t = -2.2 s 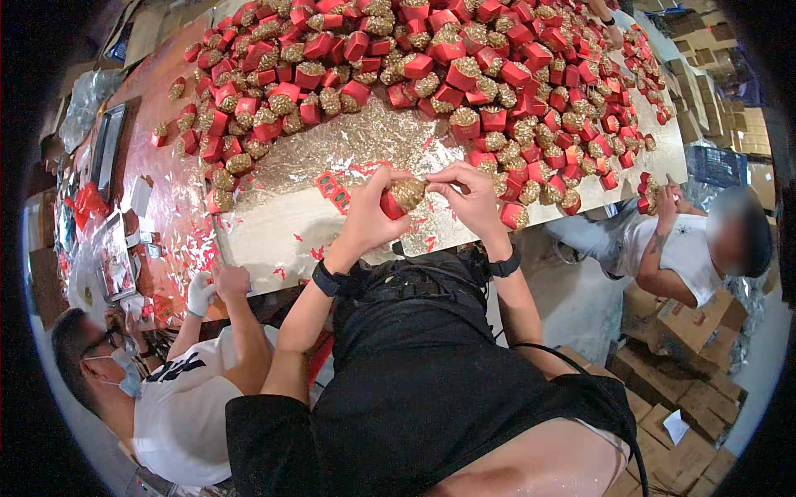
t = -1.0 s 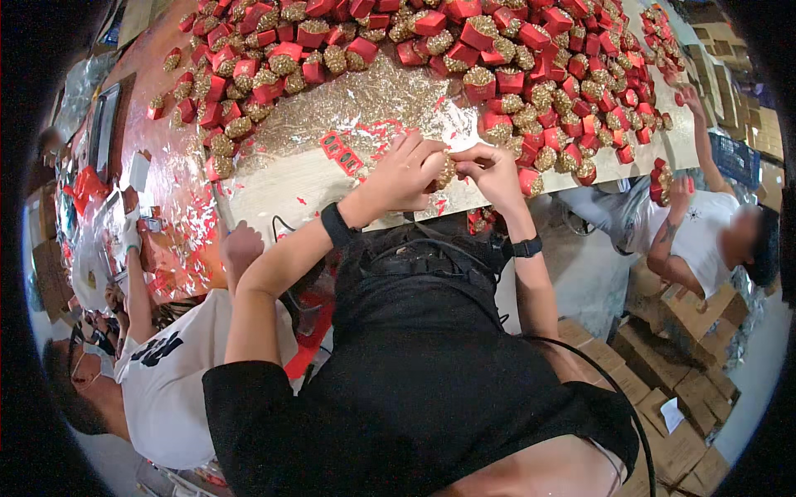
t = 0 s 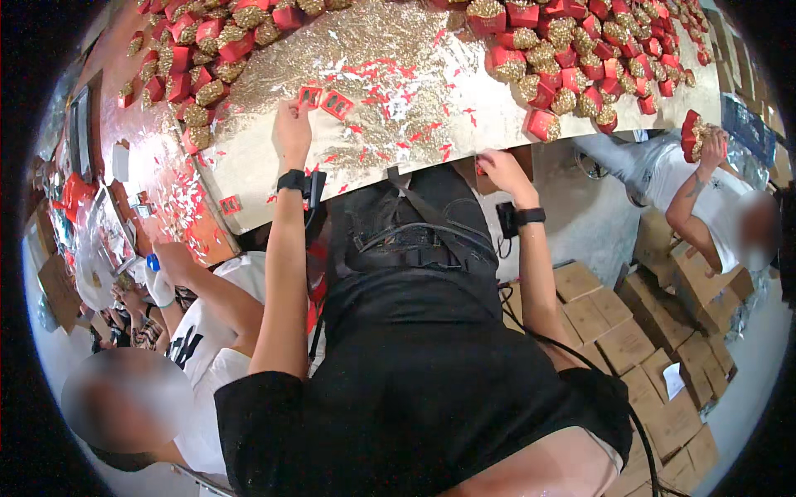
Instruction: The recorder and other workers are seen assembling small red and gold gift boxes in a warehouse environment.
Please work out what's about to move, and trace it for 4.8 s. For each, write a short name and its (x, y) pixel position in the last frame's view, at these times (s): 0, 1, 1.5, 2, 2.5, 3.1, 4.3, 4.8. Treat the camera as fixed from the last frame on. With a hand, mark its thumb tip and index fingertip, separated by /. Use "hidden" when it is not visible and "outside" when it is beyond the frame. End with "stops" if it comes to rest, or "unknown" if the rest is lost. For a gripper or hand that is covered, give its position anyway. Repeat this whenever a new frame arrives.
red and gold ornament box: hidden hidden hidden outside (428, 95) (426, 136) (530, 168) hidden
small red label card: (308, 97) (399, 84) (566, 49) (613, 121) (636, 72) (525, 138) (536, 196) hidden
small red label card: (336, 104) (336, 104) (336, 104) (336, 104) (336, 104) (336, 104) hidden (470, 132)
left hand: (305, 102)/(297, 105) (333, 83)/(345, 87) (403, 33)/(392, 30) outside (429, 101)/(422, 69) (443, 149)/(430, 114) (335, 106)/(339, 99) (482, 147)/(481, 132)
right hand: (479, 161)/(480, 156) (374, 101)/(365, 76) (468, 76)/(467, 61) (559, 94)/(553, 87) (478, 73)/(480, 58) (477, 116)/(459, 114) (525, 202)/(532, 196) (473, 153)/(468, 139)

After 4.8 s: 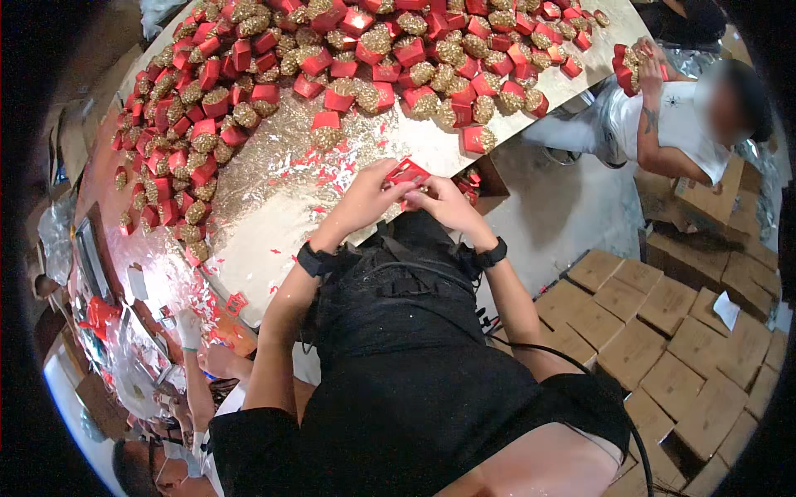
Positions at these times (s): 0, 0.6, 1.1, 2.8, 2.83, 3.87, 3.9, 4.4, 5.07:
red and gold ornament box: (326, 129) (317, 121) (383, 153) (375, 142) (379, 143) hidden hidden hidden hidden
small red label card: (407, 175) (432, 170) (412, 141) (407, 142) (409, 141) hidden hidden hidden hidden
left hand: (410, 184)/(406, 172) (340, 137)/(322, 113) (371, 119)/(379, 127) (379, 121)/(363, 135) (380, 122)/(364, 134) (240, 106)/(243, 115) (233, 103)/(238, 111) (274, 81)/(270, 87) (293, 121)/(293, 122)
right hand: (409, 192)/(402, 182) (441, 161)/(421, 156) (410, 144)/(406, 134) (410, 142)/(411, 144) (414, 144)/(415, 145) (268, 203)/(277, 184) (261, 199)/(272, 177) (263, 176)/(280, 180) (274, 194)/(294, 205)

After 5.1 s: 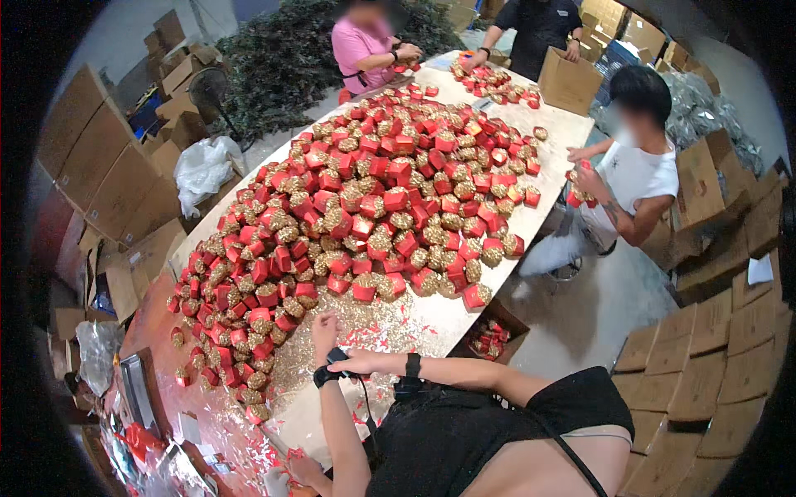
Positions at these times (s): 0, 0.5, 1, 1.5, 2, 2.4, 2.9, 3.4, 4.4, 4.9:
red and gold ornament box: hidden hidden hidden hidden hidden hidden (274, 331) (275, 325) (295, 367) (325, 382)
small red label card: hidden hidden hidden hidden (299, 451) (327, 369) (337, 359) (383, 326) (340, 313) (362, 315)
left hand: (330, 316)/(331, 317) (347, 311)/(359, 304) (382, 305)/(390, 309) (310, 403)/(295, 418) (306, 414)/(294, 437) (351, 383)/(343, 368) (332, 357)/(337, 359) (310, 332)/(300, 335) (342, 353)/(314, 348) (374, 362)/(346, 355)
right hand: (327, 368)/(343, 376) (350, 257)/(348, 259) (322, 258)/(325, 264) (429, 289)/(430, 293) (442, 301)/(442, 304) (392, 310)/(393, 316) (339, 363)/(323, 354) (379, 323)/(380, 333) (327, 337)/(321, 331) (361, 342)/(356, 336)

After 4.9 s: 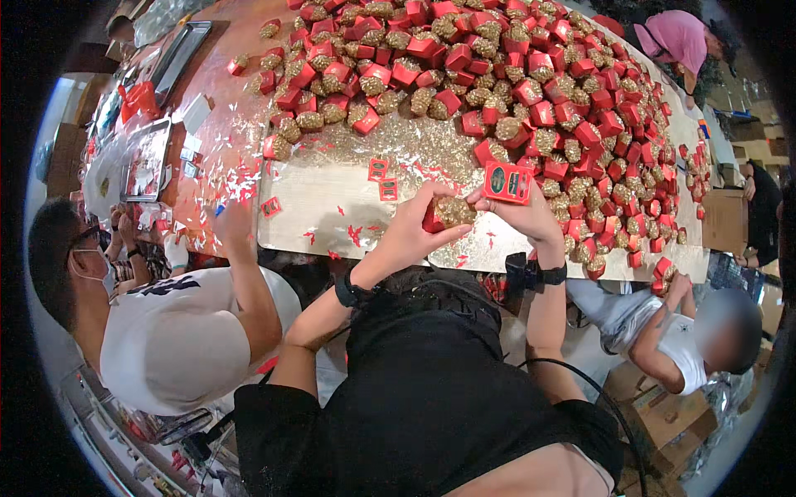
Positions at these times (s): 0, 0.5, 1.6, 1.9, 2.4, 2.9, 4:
small red label card: (378, 169) (378, 169) (368, 160) (397, 166) (453, 202) (467, 225) (475, 186)
left hand: (467, 229)/(451, 193) (464, 218)/(442, 192) (372, 158)/(355, 160) (400, 167)/(399, 166) (444, 208)/(452, 181) (453, 228)/(470, 209) (370, 117)/(332, 128)
right hand: (477, 200)/(477, 190) (479, 195)/(472, 179) (469, 283)/(473, 290) (446, 209)/(446, 191) (455, 235)/(450, 214) (454, 242)/(453, 234) (475, 193)/(465, 187)

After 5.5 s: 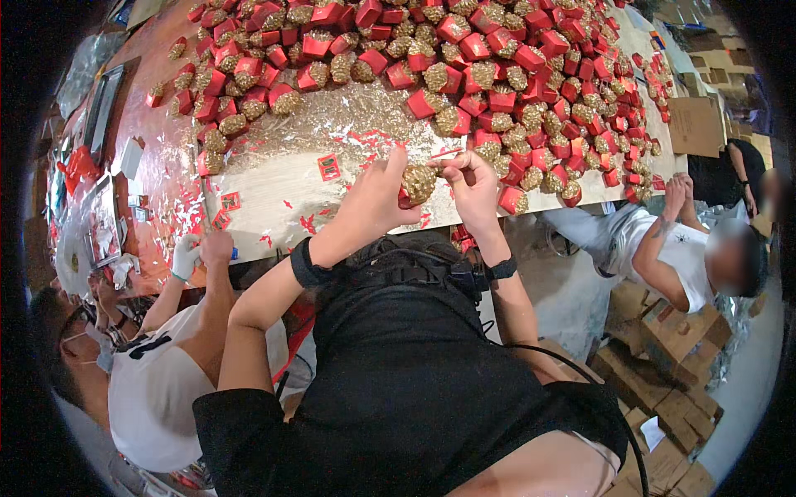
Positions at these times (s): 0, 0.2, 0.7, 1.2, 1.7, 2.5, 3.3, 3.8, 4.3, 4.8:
red and gold ornament box: (415, 184) (418, 185) (423, 198) (493, 245) hidden hidden hidden hidden hidden hidden
red and gold ornament box: (282, 99) (282, 99) (282, 99) (279, 93) (272, 98) (291, 185) (384, 168) (423, 169) (418, 179) (405, 186)
small red label card: (328, 168) (328, 168) (328, 168) (328, 168) (328, 168) hidden hidden (461, 192) (454, 188) (451, 187)
left hand: (416, 208)/(400, 163) (419, 211)/(403, 164) (422, 218)/(416, 181) (306, 89)/(270, 72) (298, 106)/(277, 99) (278, 177)/(289, 169) (368, 150)/(371, 128) (377, 141)/(390, 133) (390, 178)/(371, 142) (402, 206)/(384, 161)
right hand: (443, 165)/(443, 166) (445, 166)/(445, 168) (446, 185)/(445, 187) (510, 261)/(519, 254) (452, 228)/(454, 226) (321, 168)/(321, 165) (416, 171)/(417, 157) (436, 184)/(441, 169) (441, 185)/(437, 173) (441, 190)/(435, 183)

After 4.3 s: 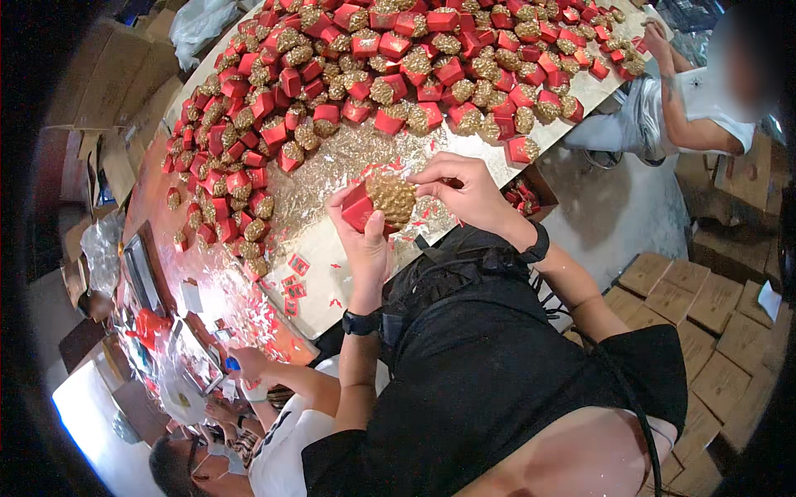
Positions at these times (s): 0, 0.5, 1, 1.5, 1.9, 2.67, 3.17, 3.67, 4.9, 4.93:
red and gold ornament box: hidden (305, 135) (305, 135) (305, 135) (306, 130) (355, 181) (359, 202) (376, 207) hidden hidden
small red label card: (298, 265) (298, 265) (300, 253) (372, 211) (404, 198) (363, 145) (356, 180) (368, 178) hidden hidden
small red label card: hidden hidden hidden hidden hidden (284, 285) (284, 285) (284, 285) (314, 242) (312, 244)
left hand: (376, 209)/(350, 187) (407, 222)/(371, 195) (312, 251)/(297, 259) (380, 215)/(376, 205) (328, 133)/(305, 126) (366, 178)/(342, 164) (379, 203)/(341, 179) (389, 215)/(357, 191) (331, 247)/(323, 240) (331, 248)/(326, 242)
right hand: (424, 186)/(414, 180) (432, 188)/(424, 186) (539, 211)/(542, 195) (385, 221)/(376, 213) (415, 185)/(400, 202) (387, 142)/(377, 137) (378, 175)/(373, 166) (386, 174)/(383, 171) (547, 185)/(548, 179) (541, 177)/(541, 172)

